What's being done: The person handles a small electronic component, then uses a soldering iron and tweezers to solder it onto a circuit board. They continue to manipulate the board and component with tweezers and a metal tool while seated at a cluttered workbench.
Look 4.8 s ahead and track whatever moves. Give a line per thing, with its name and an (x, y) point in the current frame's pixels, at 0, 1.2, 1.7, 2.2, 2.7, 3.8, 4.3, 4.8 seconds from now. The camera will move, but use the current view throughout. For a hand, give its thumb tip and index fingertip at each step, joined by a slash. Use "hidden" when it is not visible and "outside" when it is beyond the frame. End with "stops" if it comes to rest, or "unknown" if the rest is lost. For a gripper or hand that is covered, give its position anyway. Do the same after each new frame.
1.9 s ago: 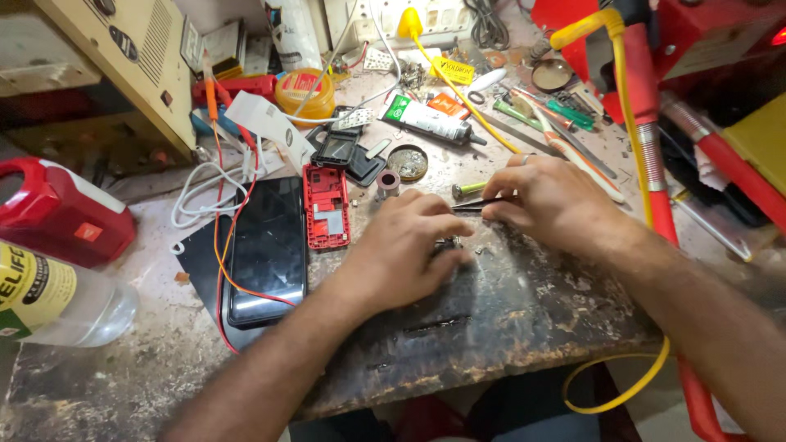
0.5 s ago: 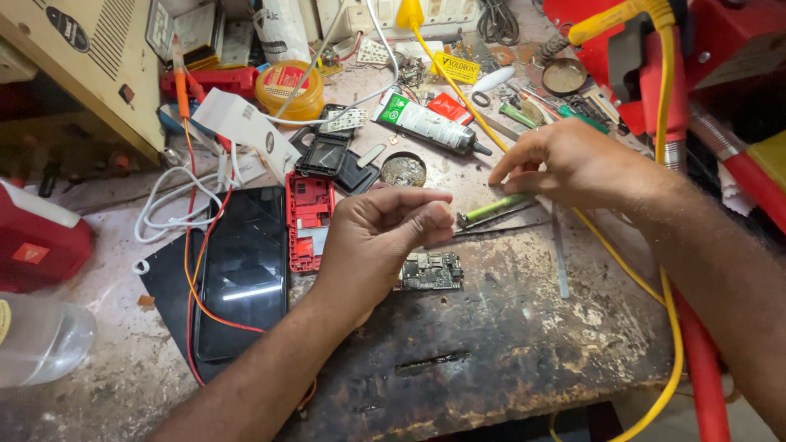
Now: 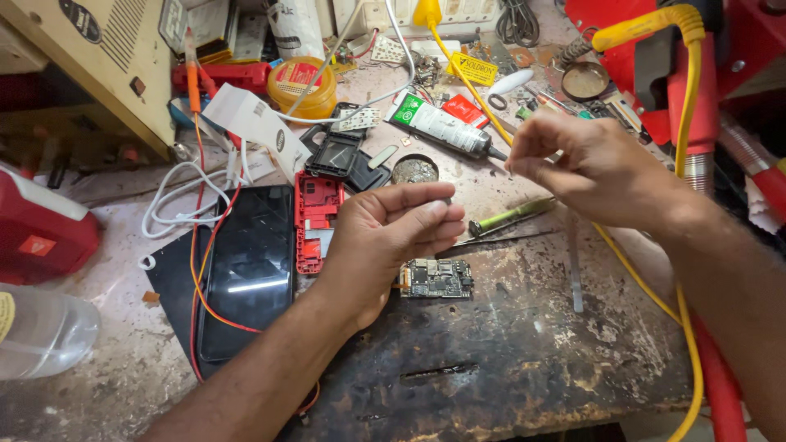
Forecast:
small flat metal blade: (501, 166) (463, 184) (463, 187) (462, 193) (463, 193) (468, 188) stops
left hand: (438, 206)/(451, 194) (447, 202)/(449, 187) (442, 195)/(434, 172) (448, 202)/(443, 184) (449, 204)/(439, 181) stops
right hand: (511, 172)/(513, 164) (470, 199)/(468, 171) (477, 199)/(467, 173) (475, 208)/(470, 196) (477, 206)/(470, 194) stops

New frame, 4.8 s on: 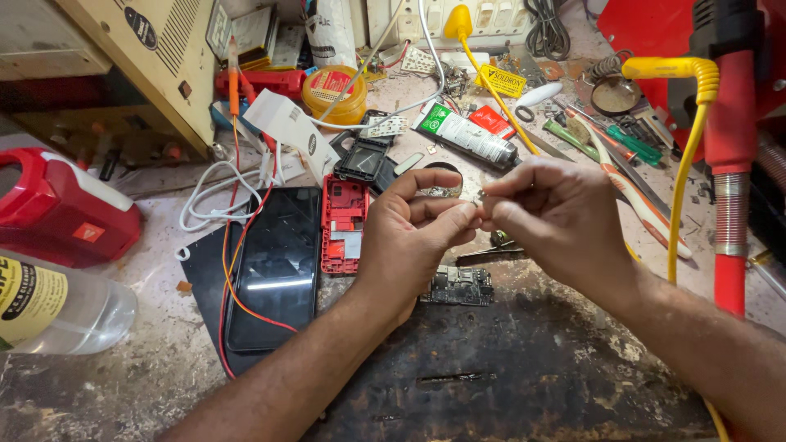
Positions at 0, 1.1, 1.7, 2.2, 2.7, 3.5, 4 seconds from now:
right hand: (491, 206)/(485, 196) (488, 209)/(484, 198) (490, 208)/(484, 198) (493, 208)/(486, 197) (492, 206)/(485, 196) (491, 205)/(487, 192) (497, 191)/(491, 181)

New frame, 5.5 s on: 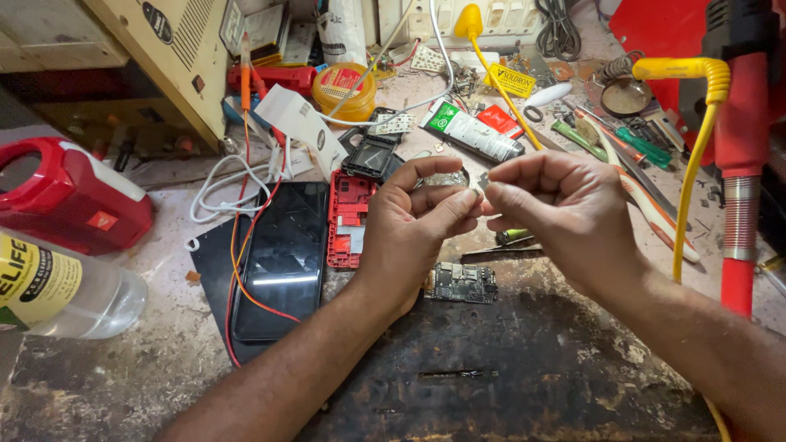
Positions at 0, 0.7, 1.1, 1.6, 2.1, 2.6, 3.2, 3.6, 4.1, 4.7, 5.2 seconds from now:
tiny silver electronic component: (476, 190) (476, 190) (475, 189) (478, 193) (478, 195) (477, 197) (475, 199) (472, 200) (477, 198) (481, 214) (511, 303)
small flat metal blade: (484, 182) (489, 193) (489, 194) (489, 199) (490, 200) (489, 202) (484, 198) (481, 199) (518, 177) (522, 195) (525, 212)
left hand: (467, 193)/(458, 165) (467, 191)/(459, 161) (467, 191)/(458, 161) (469, 196)/(461, 165) (472, 199)/(464, 169) (470, 201)/(463, 171) (469, 202)/(462, 174) (467, 204)/(460, 175) (470, 199)/(463, 171) (477, 219)/(475, 183) (409, 197)/(411, 181)
right hand: (499, 188)/(493, 183) (505, 184)/(493, 183) (506, 185)/(493, 185) (501, 191)/(491, 187) (502, 193)/(492, 188) (501, 198)/(494, 191) (500, 206)/(494, 193) (496, 211)/(491, 197) (533, 186)/(533, 171) (497, 228)/(490, 215) (524, 332)/(512, 309)

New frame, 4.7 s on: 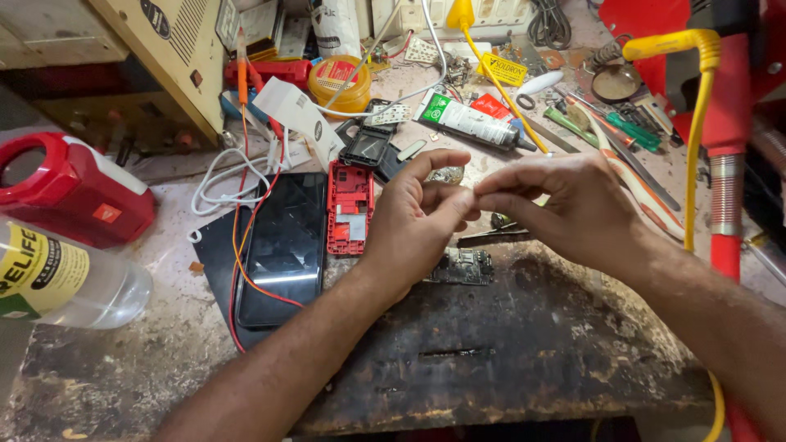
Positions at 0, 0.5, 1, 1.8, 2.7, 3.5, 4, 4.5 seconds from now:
yellow soldering iron: (648, 47) (648, 47) (648, 47) (643, 68) (531, 119) (480, 125) (498, 103) (499, 102)
small maroon solder wire spool: hidden (411, 210) (413, 203) (426, 175) (465, 192) (417, 177) (424, 179) (435, 185)
tiny silver electronic component: (475, 194) (505, 278) (513, 278) stops
left hand: (470, 195)/(468, 162) (406, 174)/(407, 159) (430, 221)/(421, 188) (428, 173)/(433, 141) (475, 212)/(472, 179) (432, 196)/(423, 164) (426, 198)/(435, 155) (439, 202)/(442, 161)
right hand: (489, 203)/(482, 191) (516, 299)/(505, 279) (601, 111)/(697, 70) (641, 100)/(638, 76) (484, 218)/(517, 166) (441, 222)/(465, 154) (451, 206)/(484, 139) (449, 219)/(485, 141)

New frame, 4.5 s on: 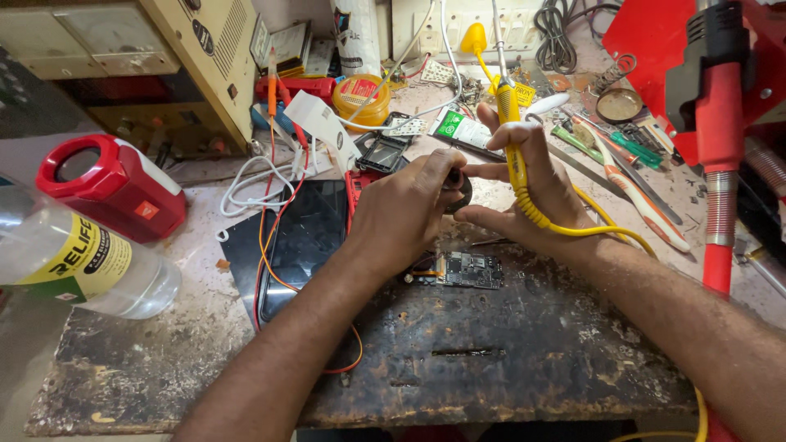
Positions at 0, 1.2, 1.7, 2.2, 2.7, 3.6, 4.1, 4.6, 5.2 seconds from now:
yellow soldering iron: (508, 113) (503, 134) (494, 142) (528, 111) (535, 109) (539, 110) (548, 131) (768, 196) (717, 210)
small maroon solder wire spool: (452, 182) (440, 173) (443, 187) (419, 182) (409, 180) (434, 168) (447, 193) (515, 250) (515, 249)
round metal flux tin: (457, 194) (460, 196) (462, 198) (474, 170) (473, 169) (477, 170) (472, 192) stops
left hand: (455, 199)/(459, 161) (460, 186)/(446, 146) (461, 203)/(446, 170) (451, 183)/(428, 168) (444, 180)/(428, 173) (453, 174)/(435, 142) (475, 199)/(466, 173) (525, 276)/(530, 235) (522, 278)/(530, 235)
right hand: (463, 215)/(497, 145) (461, 211)/(484, 153) (473, 224)/(482, 155) (480, 198)/(513, 126) (481, 197)/(523, 127) (477, 199)/(526, 121) (523, 152)/(539, 103) outside/(771, 182) (783, 174)/(731, 203)

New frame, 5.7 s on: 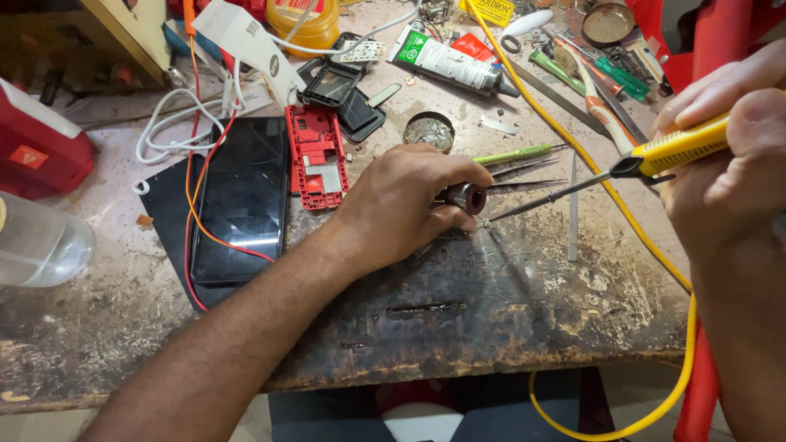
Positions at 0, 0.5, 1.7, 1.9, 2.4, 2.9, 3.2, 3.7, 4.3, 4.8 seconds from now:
yellow soldering iron: (682, 149) (677, 147) (744, 130) (748, 128) (754, 126) (742, 131) (740, 134) (719, 144) (712, 146) (716, 136)
black metal tweezers: (508, 185) (508, 185) (508, 185) (508, 185) (512, 189) (507, 145) (514, 173) (475, 187) (471, 194) (455, 200)
small maroon solder wire spool: (467, 198) (469, 197) (409, 149) (409, 144) hidden hidden hidden (400, 138) stops
left hand: (472, 227)/(481, 180) (474, 228)/(483, 183) (419, 168)/(418, 136) (421, 159)/(423, 126) (460, 196)/(444, 176) (459, 115)/(438, 114) (475, 139)/(459, 127) (476, 220)/(466, 191) (473, 217)/(465, 193) (468, 214)/(460, 195)
right hand: (758, 96)/(700, 133) (749, 97)/(693, 137) outside/(732, 133) outside/(737, 132) outside/(744, 129) outside/(743, 127) outside/(743, 128) outside/(730, 137) outside/(724, 146) outside/(719, 126)

